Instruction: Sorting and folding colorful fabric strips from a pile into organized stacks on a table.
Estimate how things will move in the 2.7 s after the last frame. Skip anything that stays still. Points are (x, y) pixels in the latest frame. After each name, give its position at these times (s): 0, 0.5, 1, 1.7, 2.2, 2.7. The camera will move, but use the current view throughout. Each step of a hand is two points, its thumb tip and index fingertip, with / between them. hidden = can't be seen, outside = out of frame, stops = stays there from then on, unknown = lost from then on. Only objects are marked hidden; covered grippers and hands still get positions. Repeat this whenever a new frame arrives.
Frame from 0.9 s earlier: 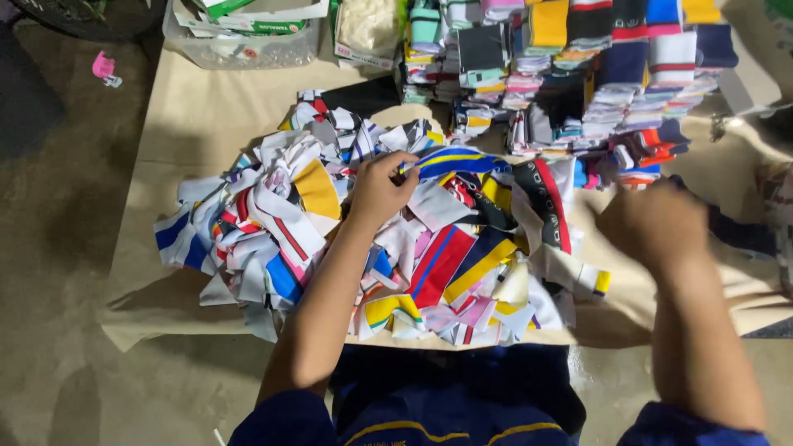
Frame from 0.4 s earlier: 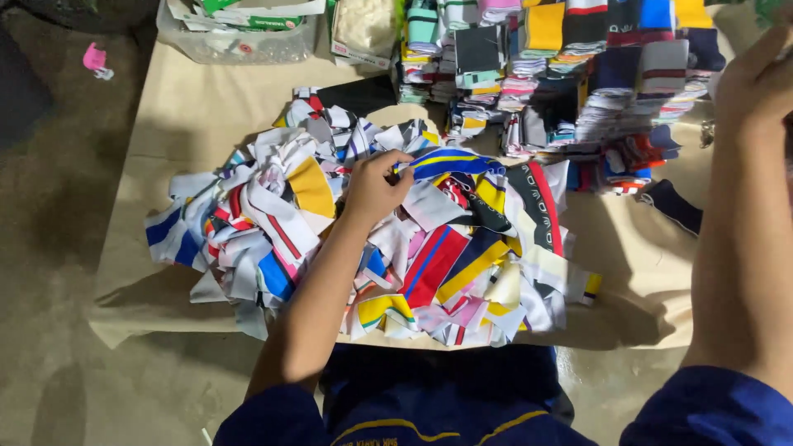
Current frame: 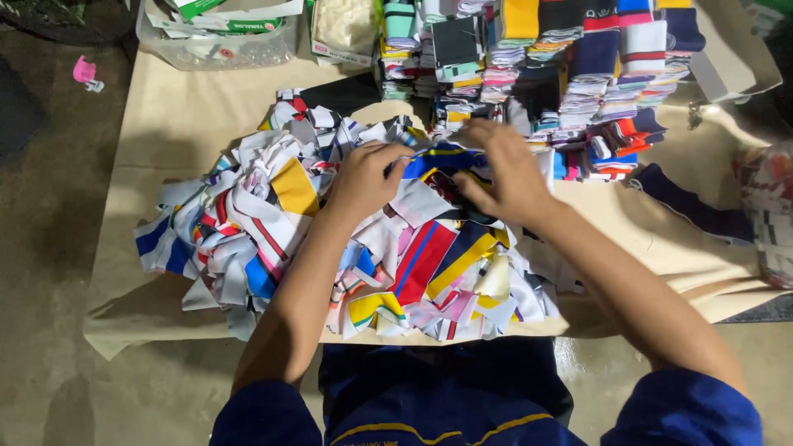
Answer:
left hand: (405, 158)/(415, 155) (408, 154)/(431, 146) (410, 155)/(418, 144) (421, 165)/(429, 145) (413, 158)/(418, 154) (418, 159)/(418, 154)
right hand: (456, 176)/(464, 132) (456, 183)/(464, 170) (451, 174)/(459, 167) (468, 169)/(475, 162) (481, 162)/(482, 154) (483, 171)/(480, 159)

